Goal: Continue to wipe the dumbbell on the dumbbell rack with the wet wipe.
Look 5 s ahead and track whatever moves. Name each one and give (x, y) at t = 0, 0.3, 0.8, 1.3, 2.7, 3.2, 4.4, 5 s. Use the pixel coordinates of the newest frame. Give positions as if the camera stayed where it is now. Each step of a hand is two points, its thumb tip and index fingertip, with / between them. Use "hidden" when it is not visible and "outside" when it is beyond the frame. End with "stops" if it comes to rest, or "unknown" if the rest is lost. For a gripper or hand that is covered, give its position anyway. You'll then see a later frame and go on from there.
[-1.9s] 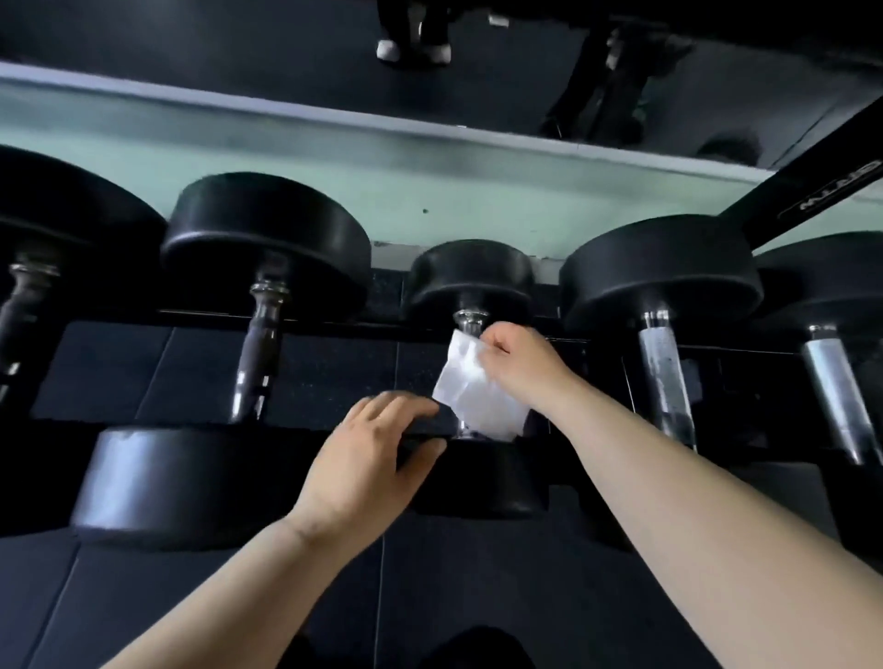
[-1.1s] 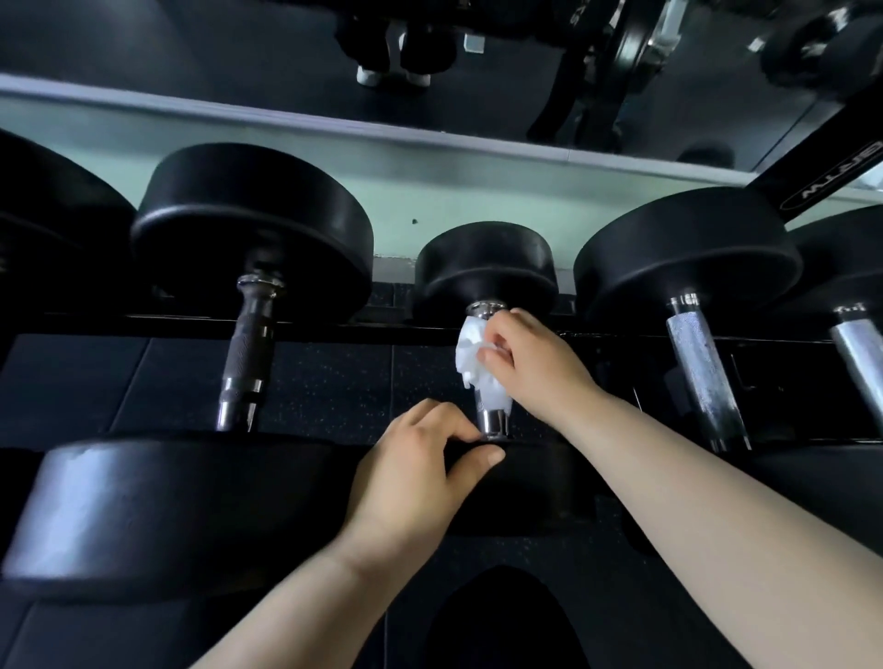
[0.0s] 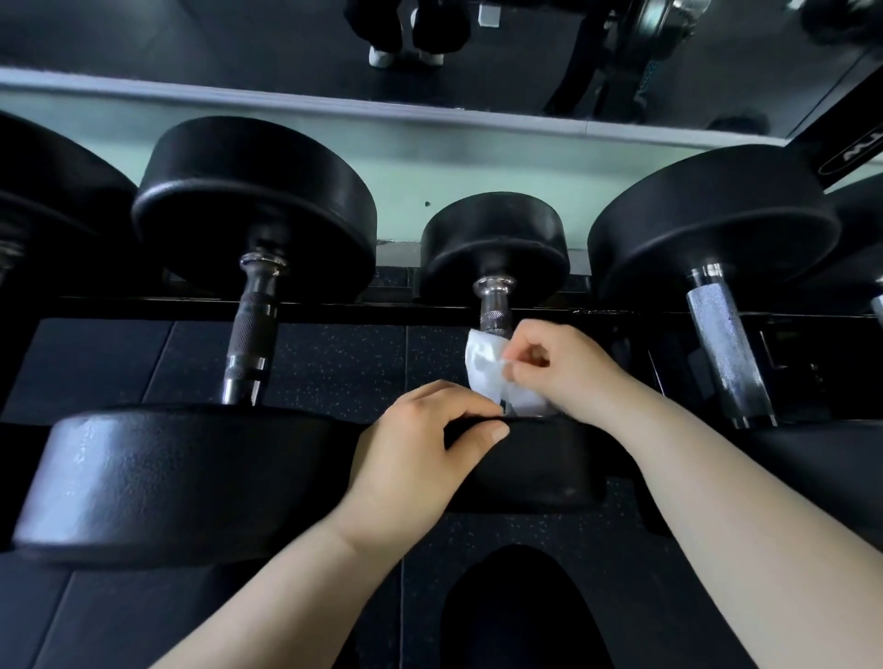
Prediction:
white wet wipe: (497, 370) (489, 326) (510, 317) (529, 369) (524, 348) (548, 340) (478, 342) (480, 344)
left hand: (507, 421)/(515, 409) (511, 421)/(523, 420) (508, 417)/(516, 414) (509, 418)/(520, 417) (505, 412)/(509, 403) (503, 412)/(508, 395) (499, 459)/(496, 422) (497, 464)/(495, 430)
right hand: (496, 365)/(503, 367) (496, 309)/(493, 319) (507, 317)/(506, 316) (509, 364)/(532, 366) (515, 336)/(512, 338) (548, 311)/(551, 311) (495, 346)/(474, 353) (486, 375)/(479, 375)

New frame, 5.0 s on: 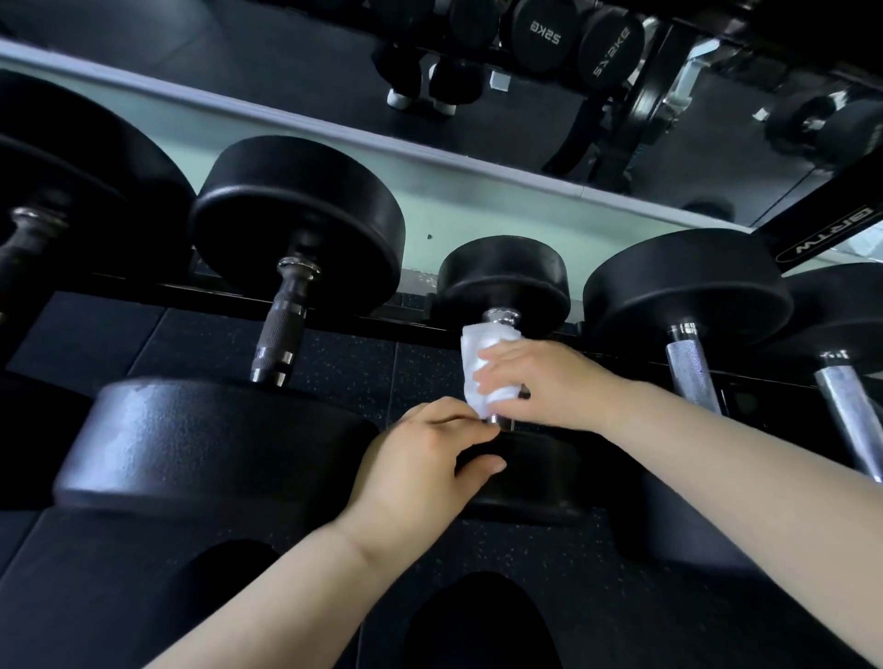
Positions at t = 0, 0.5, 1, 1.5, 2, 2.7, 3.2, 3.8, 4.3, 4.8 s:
white wet wipe: (487, 367) (479, 376) (529, 368) (447, 354) (475, 364) (476, 400) (475, 391) (488, 352) (381, 323) (258, 323)
left hand: (502, 471)/(500, 442) (508, 461)/(506, 444) (500, 410)/(471, 337) (434, 321)/(438, 329) (456, 370)/(474, 342) (471, 396)/(487, 405) (460, 383)/(479, 394) (465, 304)/(492, 315) (241, 373)/(239, 359) (197, 376)/(217, 372)
right hand: (490, 395)/(482, 394) (487, 416)/(496, 422) (518, 328)/(509, 341) (528, 376)/(524, 363) (529, 385)/(518, 397) (531, 390)/(516, 408) (533, 389)/(521, 411) (535, 368)/(547, 337) (397, 302)/(386, 298) (266, 330)/(262, 336)

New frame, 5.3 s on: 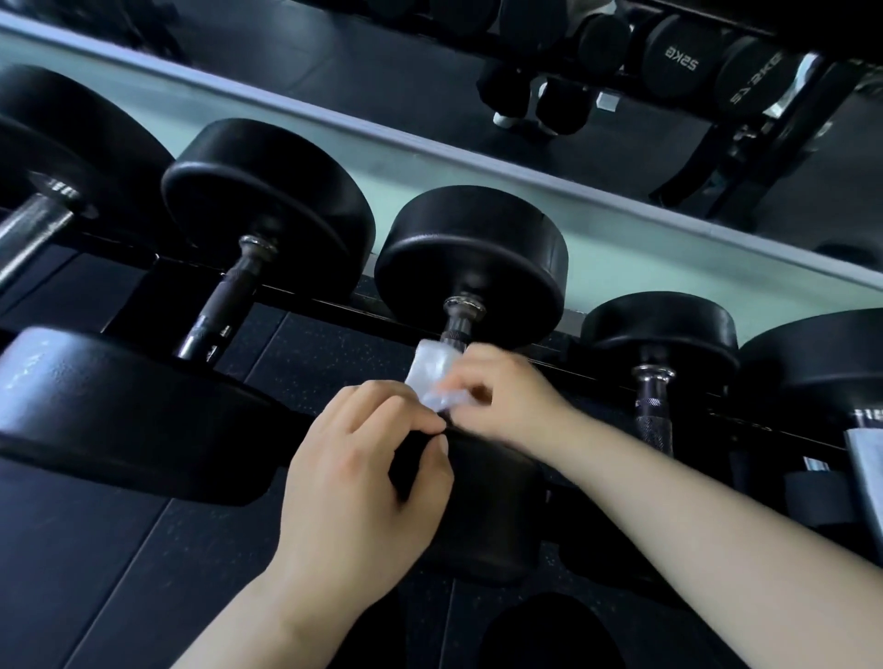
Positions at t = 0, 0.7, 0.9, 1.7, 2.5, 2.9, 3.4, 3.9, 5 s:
white wet wipe: (436, 375) (462, 343) (435, 380) (495, 355) (457, 398) (455, 399) (477, 361) (498, 369) (7, 65)
left hand: (434, 431)/(440, 419) (440, 434)/(436, 424) (441, 433)/(436, 424) (441, 434)/(436, 427) (436, 430)/(435, 426) (438, 431)/(437, 425) (440, 435)/(443, 426) (425, 416)/(441, 407) (26, 46)/outside
right hand: (439, 394)/(429, 393) (455, 346)/(447, 333) (441, 391)/(420, 386) (489, 357)/(481, 331) (469, 406)/(458, 411) (475, 414)/(462, 426) (484, 355)/(471, 369) (502, 365)/(488, 355) (467, 273)/(437, 261)

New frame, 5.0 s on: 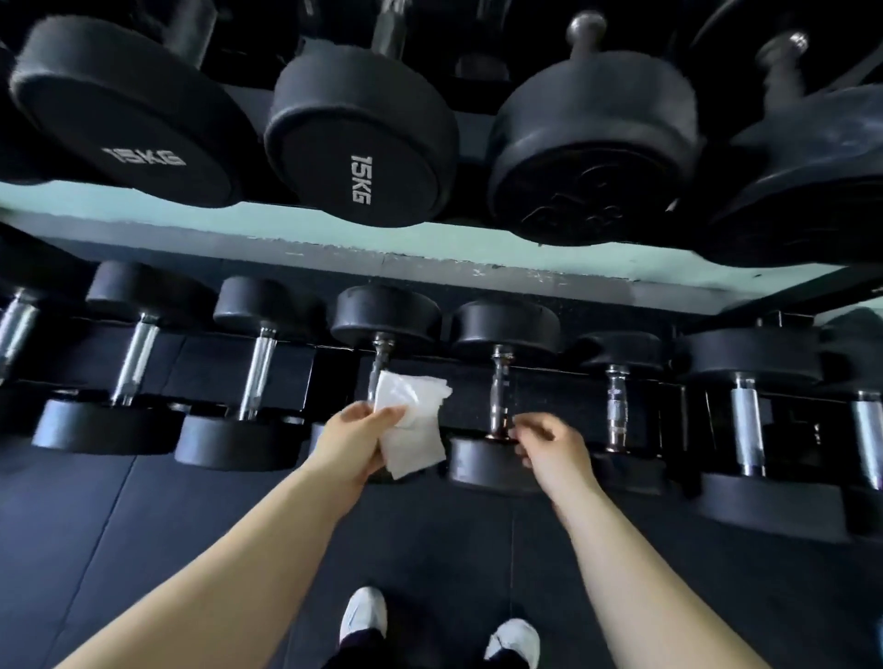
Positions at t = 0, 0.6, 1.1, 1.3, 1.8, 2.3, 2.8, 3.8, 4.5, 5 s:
white wet wipe: (411, 421) (482, 382) (485, 402) (485, 398) (490, 417) (472, 389) (477, 414) (480, 392) (481, 392) (446, 391)
left hand: (404, 407)/(400, 415) (483, 372)/(484, 374) (497, 400)/(491, 395) (496, 396)/(486, 396) (492, 419)/(482, 420) (468, 381)/(476, 378) (479, 407)/(484, 406) (485, 396)/(496, 388) (478, 402)/(492, 393) (440, 398)/(460, 386)
right hand: (515, 425)/(504, 417) (511, 430)/(502, 430) (514, 427)/(504, 429) (514, 427)/(505, 430) (515, 429)/(505, 432) (510, 431)/(501, 438) (510, 437)/(504, 441) (507, 434)/(502, 427) (508, 433)/(501, 433) (509, 428)/(515, 413)

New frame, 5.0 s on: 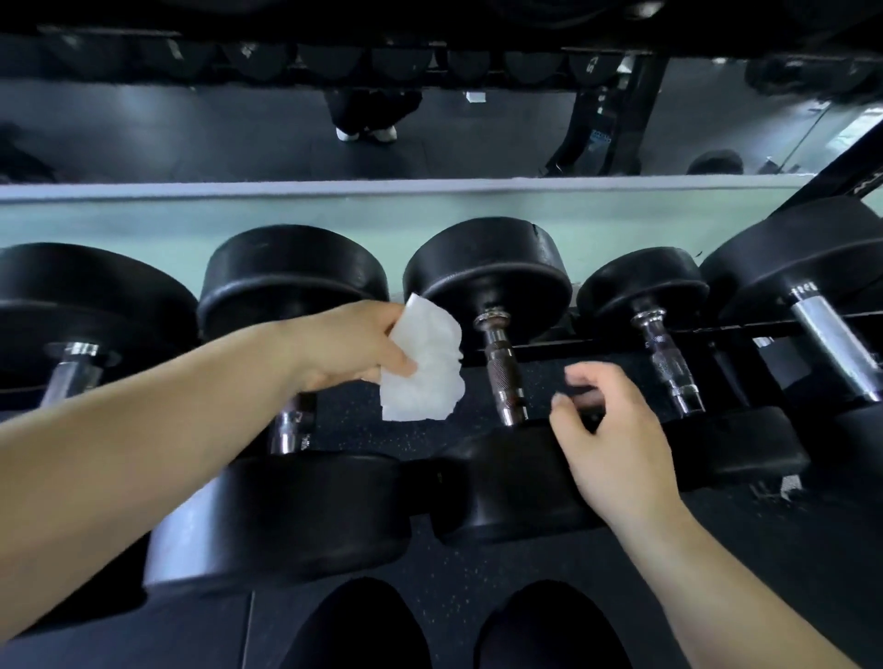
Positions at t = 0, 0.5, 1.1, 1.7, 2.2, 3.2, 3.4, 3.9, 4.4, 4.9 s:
white wet wipe: (422, 361) (308, 386) (284, 402) (295, 355) (281, 373) (301, 421) (328, 372) (315, 377) (311, 407) (295, 425)
left hand: (415, 377)/(446, 347) (244, 391)/(225, 344) (231, 455)/(248, 442) (231, 457)/(251, 454) stops
right hand: (551, 390)/(552, 365) (322, 361)/(304, 357) (280, 349)/(247, 327) (306, 338)/(308, 342) (281, 354)/(287, 361) (305, 408)/(305, 419) (324, 358)/(315, 358) (308, 361)/(306, 362) (301, 398)/(304, 398) (295, 426)/(306, 425)

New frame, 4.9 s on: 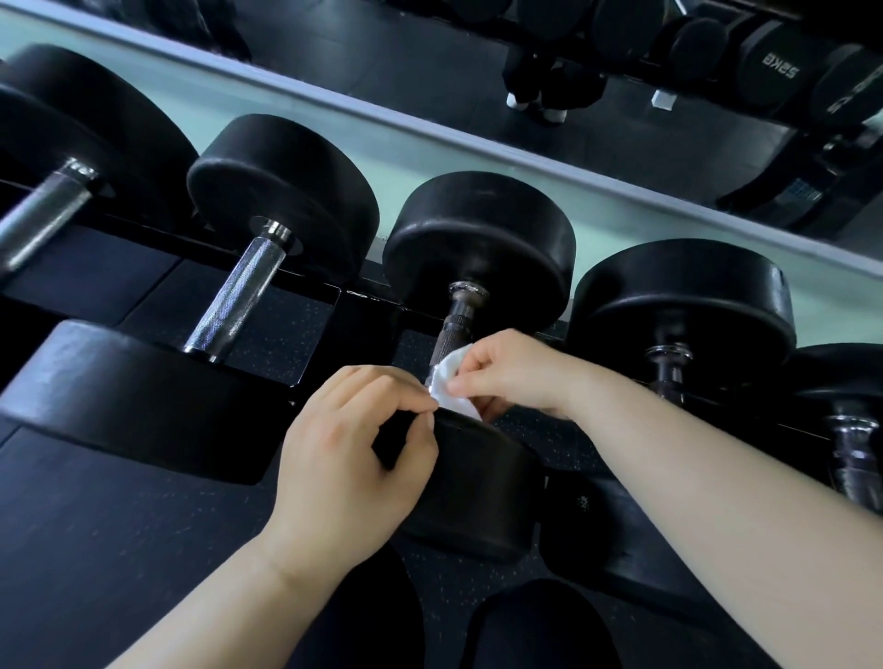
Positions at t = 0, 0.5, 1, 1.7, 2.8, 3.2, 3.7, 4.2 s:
white wet wipe: (450, 383) (489, 322) (373, 310) (421, 361) (424, 364) (434, 348) (426, 373) (427, 373)
left hand: (424, 405)/(432, 408) (435, 350)/(414, 273) (374, 294)/(374, 297) (421, 364)/(431, 358) (435, 354)/(425, 347) (462, 325)/(457, 324) (419, 350)/(438, 353) (424, 358)/(454, 355)
right hand: (446, 384)/(463, 389) (491, 306)/(493, 294) (510, 376)/(485, 388) (506, 384)/(485, 402) stops

